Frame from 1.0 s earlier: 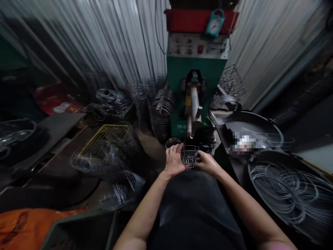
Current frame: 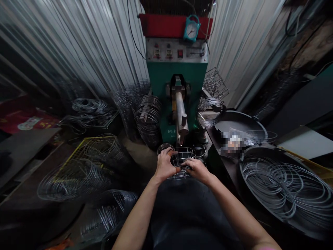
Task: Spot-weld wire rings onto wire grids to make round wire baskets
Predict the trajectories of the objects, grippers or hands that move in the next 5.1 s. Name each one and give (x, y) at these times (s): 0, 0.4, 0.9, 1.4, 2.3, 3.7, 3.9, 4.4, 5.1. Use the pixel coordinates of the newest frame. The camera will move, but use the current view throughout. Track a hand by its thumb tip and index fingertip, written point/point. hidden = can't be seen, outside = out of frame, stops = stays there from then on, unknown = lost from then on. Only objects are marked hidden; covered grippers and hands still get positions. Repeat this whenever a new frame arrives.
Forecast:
round wire basket: (182, 162) (180, 158) (180, 153) (180, 150) (178, 162) (183, 167) (183, 164) (181, 158) (180, 152)
left hand: (178, 168)/(177, 153) (179, 158)/(177, 146) (179, 151)/(176, 140) (179, 148)/(173, 135) (174, 171)/(164, 153) (181, 173)/(177, 152) (180, 170)/(177, 150) (180, 159)/(175, 142) (180, 153)/(174, 136)
right hand: (186, 169)/(180, 167) (183, 158)/(180, 157) (186, 152)/(186, 147) (200, 169)/(201, 168) (202, 184)/(200, 179) (187, 173)/(183, 172) (186, 170)/(182, 169) (183, 157)/(181, 157) (189, 159)/(189, 151)

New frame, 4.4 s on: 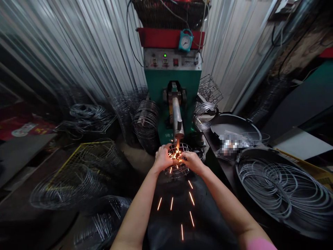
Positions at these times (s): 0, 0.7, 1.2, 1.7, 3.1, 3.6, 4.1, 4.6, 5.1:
round wire basket: (178, 160) (177, 154) (176, 153) (174, 151) (180, 173) (180, 174) (179, 173) (177, 165) (177, 161)
left hand: (177, 161)/(172, 145) (177, 155)/(171, 139) (177, 151)/(169, 137) (170, 160)/(159, 148) (178, 181)/(173, 159) (178, 181)/(172, 159) (177, 180)/(172, 158) (176, 170)/(170, 150) (176, 163)/(170, 145)
right hand: (180, 159)/(177, 160) (185, 161)/(185, 153) (196, 180)/(196, 176) (203, 173)/(204, 171) (186, 175)/(183, 172) (185, 181)/(180, 176) (185, 178)/(179, 177) (182, 168)/(177, 166) (181, 160)/(178, 158)

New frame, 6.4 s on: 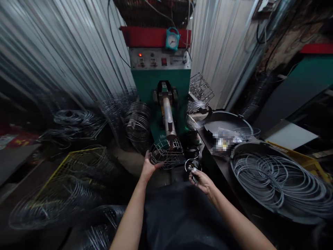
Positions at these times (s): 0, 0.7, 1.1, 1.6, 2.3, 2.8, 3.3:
round wire basket: (166, 152) (168, 171) (173, 171) (174, 173) (173, 168) (172, 161) (170, 157)
left hand: (162, 160)/(149, 147) (164, 178)/(154, 161) (172, 179)/(165, 159) (172, 179)/(166, 158) (170, 172)/(165, 153) (171, 162)/(165, 145) (169, 155)/(163, 140)
right hand: (190, 171)/(190, 169) (194, 184)/(191, 182) (178, 176)/(174, 172) (179, 180)/(172, 175) (179, 173)/(172, 171) (177, 163)/(171, 161) (176, 157)/(172, 151)

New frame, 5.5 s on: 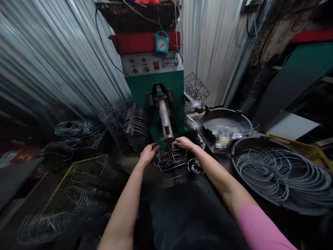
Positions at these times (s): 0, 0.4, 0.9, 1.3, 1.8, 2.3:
round wire basket: (171, 159) (172, 166) (141, 211) (78, 230) (97, 241) (107, 231)
dark metal basket jig: (171, 155) (172, 160) (171, 164) (164, 173) (168, 179) (169, 183)
left hand: (158, 146)/(159, 147) (158, 169)/(158, 168) (132, 209)/(133, 208) (63, 241)/(65, 240) (111, 246)/(117, 240) (103, 231)/(95, 238)
right hand: (173, 143)/(175, 145) (176, 144)/(179, 147) (178, 155)/(181, 159) (172, 166)/(177, 168) (173, 173)/(177, 175) (175, 179)/(180, 180)

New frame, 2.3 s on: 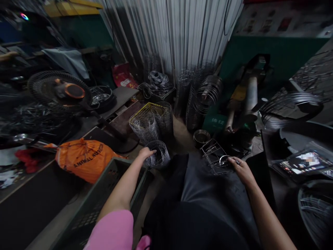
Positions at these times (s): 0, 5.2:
dark metal basket jig: (216, 157) (213, 176)
left hand: (156, 151)/(151, 151) (201, 159)/(201, 157)
right hand: (227, 158)/(227, 162) (271, 129)/(270, 133)

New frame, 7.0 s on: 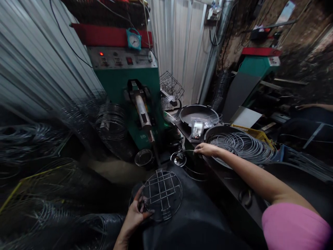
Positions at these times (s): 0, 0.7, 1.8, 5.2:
pair of wire rings: (196, 163) (151, 187) (163, 189) (163, 196)
left hand: (154, 210)/(145, 185) (136, 196)/(139, 188) (148, 191)/(145, 187) (152, 215)/(146, 197)
right hand: (192, 153)/(194, 155) (169, 162)/(165, 165) (177, 173)/(175, 173) (179, 183)/(175, 176)

